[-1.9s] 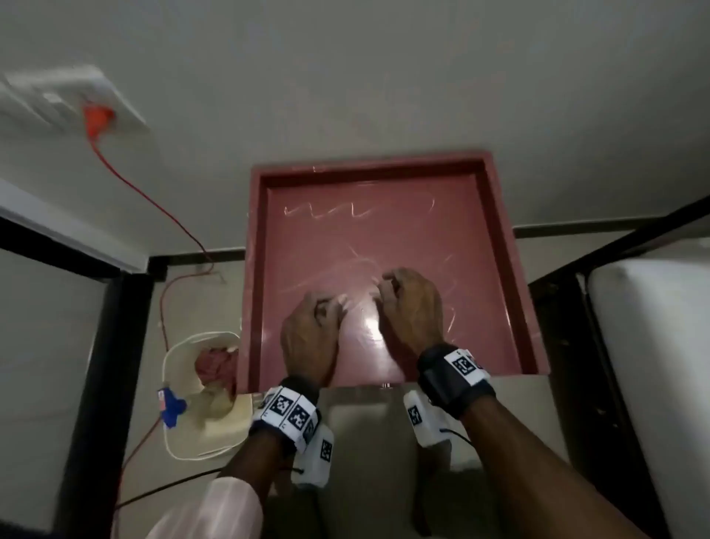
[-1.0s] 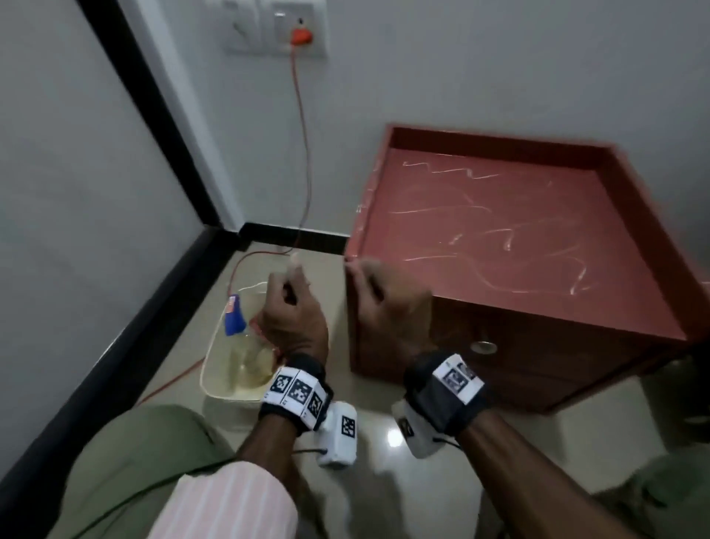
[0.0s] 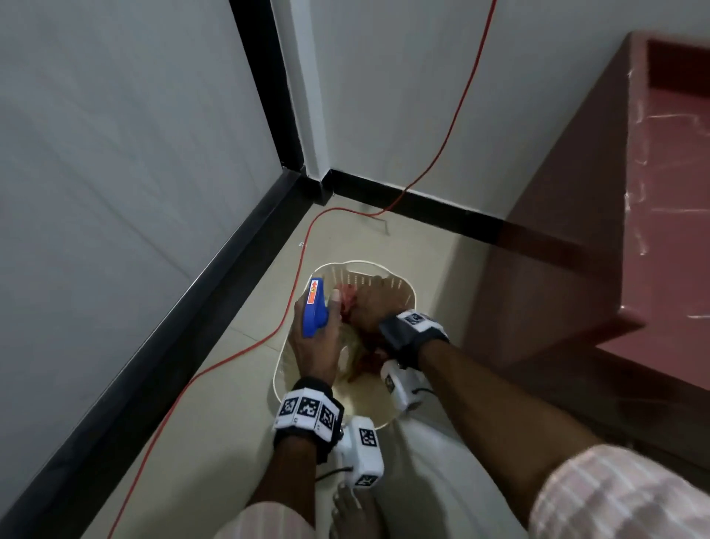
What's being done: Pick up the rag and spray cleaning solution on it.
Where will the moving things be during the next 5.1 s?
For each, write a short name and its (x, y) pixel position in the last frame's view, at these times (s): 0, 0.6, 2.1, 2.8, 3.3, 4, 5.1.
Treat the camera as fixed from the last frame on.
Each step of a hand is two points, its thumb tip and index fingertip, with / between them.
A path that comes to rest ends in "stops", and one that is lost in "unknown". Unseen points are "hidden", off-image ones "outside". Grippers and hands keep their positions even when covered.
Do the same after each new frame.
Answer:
red checkered rag: (348, 300) (377, 247) (379, 187) (378, 187) (376, 216) (389, 254) hidden
spray bottle with blue nozzle: (315, 312) (303, 255) (335, 225) (361, 242) (345, 235) (334, 269) (331, 289)
left hand: (335, 295)/(326, 300) (354, 238)/(362, 249) (417, 226)/(379, 243) (441, 252)/(388, 273) (416, 238)/(376, 259) (357, 262)/(354, 275) (466, 308)/(409, 315)
right hand: (345, 302)/(351, 300) (410, 196)/(390, 200) (385, 179)/(381, 164) (396, 163)/(390, 155) (384, 197)/(374, 192) (401, 227)/(411, 228) (593, 220)/(666, 168)

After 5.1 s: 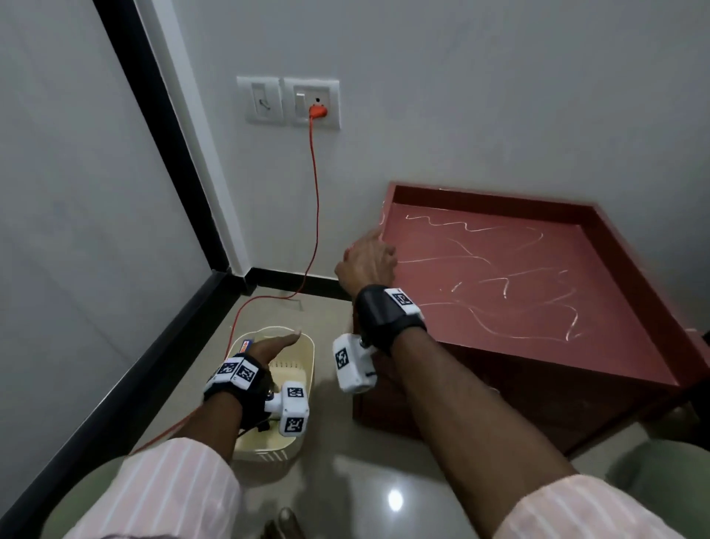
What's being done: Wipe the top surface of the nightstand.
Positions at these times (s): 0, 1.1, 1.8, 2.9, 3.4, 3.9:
red checkered rag: hidden hidden hidden (364, 201) (394, 220) (401, 181)
spray bottle with blue nozzle: (244, 347) (248, 365) (248, 365) (248, 365) hidden hidden
left hand: (314, 329)/(292, 348) (338, 231)/(339, 265) (330, 208)/(341, 241) (353, 208)/(348, 215) (371, 221)/(367, 224) (394, 209)/(386, 199)
right hand: (345, 267)/(370, 241) (348, 247)/(361, 231) (353, 250)/(366, 227) (360, 210)/(354, 215) (382, 210)/(389, 208) (410, 200)/(407, 188)

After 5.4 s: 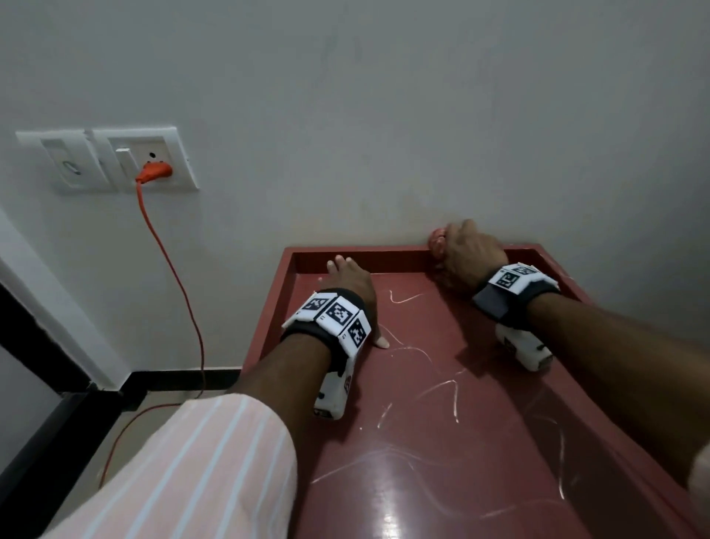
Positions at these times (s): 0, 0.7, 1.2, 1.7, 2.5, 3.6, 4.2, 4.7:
red checkered rag: (438, 244) (505, 242) (529, 277) (555, 315) (531, 256) (559, 278) (611, 338) outside
left hand: (382, 344)/(345, 257) (475, 350)/(442, 263) (461, 297)/(448, 272) (530, 371)/(496, 318) (546, 380)/(515, 327) (574, 400)/(530, 343) (613, 444)/(574, 374) (664, 484)/(592, 399)
right hand: (434, 269)/(451, 242) (521, 238)/(524, 236) (534, 237)/(532, 237) (551, 297)/(555, 284) (525, 274)/(531, 267) (551, 307)/(553, 300) (598, 355)/(614, 358) (690, 496)/outside

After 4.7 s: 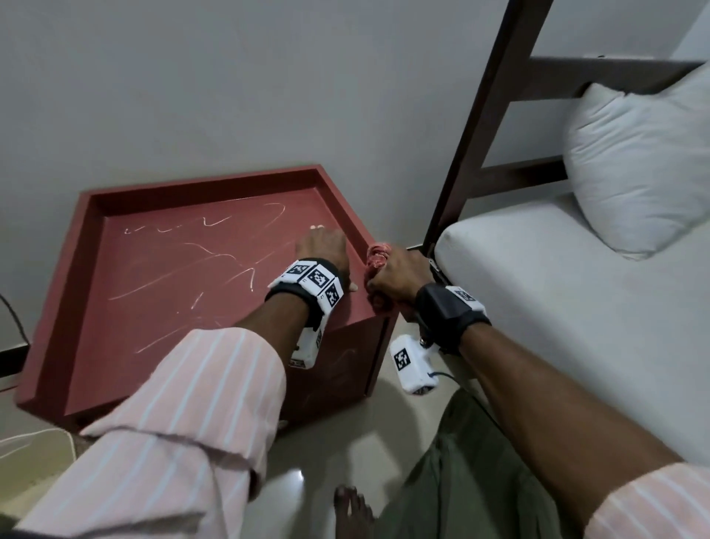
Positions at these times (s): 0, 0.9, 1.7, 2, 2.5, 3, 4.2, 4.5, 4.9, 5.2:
red checkered rag: (377, 267) (328, 273) (297, 313) (294, 287) (287, 316) (316, 256) (267, 205) (243, 205) stops
left hand: (360, 286)/(331, 254) (305, 344)/(278, 275) (292, 353)/(268, 285) (288, 355)/(265, 277) (284, 350)/(251, 267) (284, 324)/(253, 260) (284, 277)/(254, 245) (282, 272)/(259, 245) (280, 269)/(257, 239) (274, 275)/(243, 229)
right hand: (369, 286)/(383, 274) (326, 282)/(331, 253) (290, 328)/(311, 288) (295, 296)/(294, 268) (280, 335)/(271, 299) (313, 267)/(323, 251) (275, 212)/(268, 206) (251, 211)/(245, 209) (298, 194)/(301, 194) (243, 216)/(236, 208)

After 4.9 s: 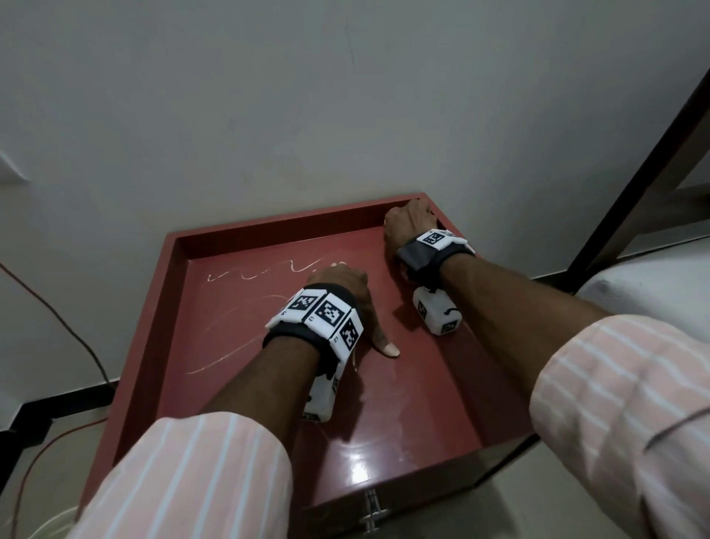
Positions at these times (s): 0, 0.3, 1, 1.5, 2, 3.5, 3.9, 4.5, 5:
red checkered rag: (334, 249) (332, 251) (320, 271) (359, 302) (353, 415) (288, 380) (268, 399) (253, 415) (263, 362)
left hand: (386, 336)/(353, 291) (379, 344)/(336, 277) (349, 389)/(305, 321) (346, 467)/(296, 341) (338, 508)/(275, 362) outside/(191, 427) outside/(120, 465) outside/(86, 466) (268, 495)/(162, 373)
right hand: (398, 231)/(400, 229) (337, 261)/(327, 249) (325, 284)/(328, 273) (347, 317)/(345, 309) (352, 439)/(341, 402) (263, 404)/(270, 367) (251, 421)/(258, 383) (222, 448)/(236, 405) (248, 390)/(247, 373)

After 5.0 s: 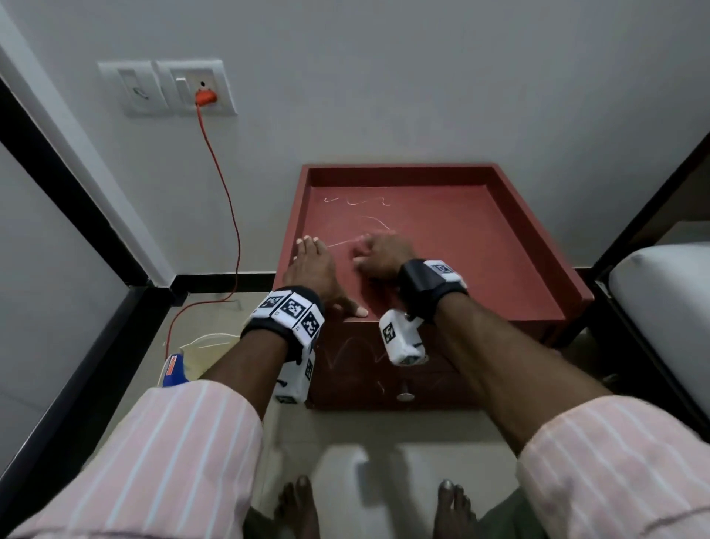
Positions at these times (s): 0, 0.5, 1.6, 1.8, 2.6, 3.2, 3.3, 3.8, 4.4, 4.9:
red checkered rag: (365, 247) (344, 223) (415, 195) (334, 192) (313, 192) (313, 190) (313, 190) (313, 191) (370, 194) (339, 213)
left hand: (363, 312)/(310, 237) (324, 261)/(311, 215) (363, 263)/(330, 238) (345, 249)/(331, 235) (350, 249)/(330, 232) (347, 240)/(332, 229) (347, 238)/(334, 229) (346, 241)/(332, 227) (357, 260)/(330, 235) (362, 264)/(330, 225)
right hand: (355, 260)/(353, 254) (336, 231)/(340, 223) (374, 203)/(390, 194) (326, 205)/(329, 195) (316, 197)/(315, 193) (317, 190)/(315, 177) (318, 191)/(316, 179) (319, 195)/(315, 183) (364, 196)/(364, 183) (344, 224)/(328, 213)

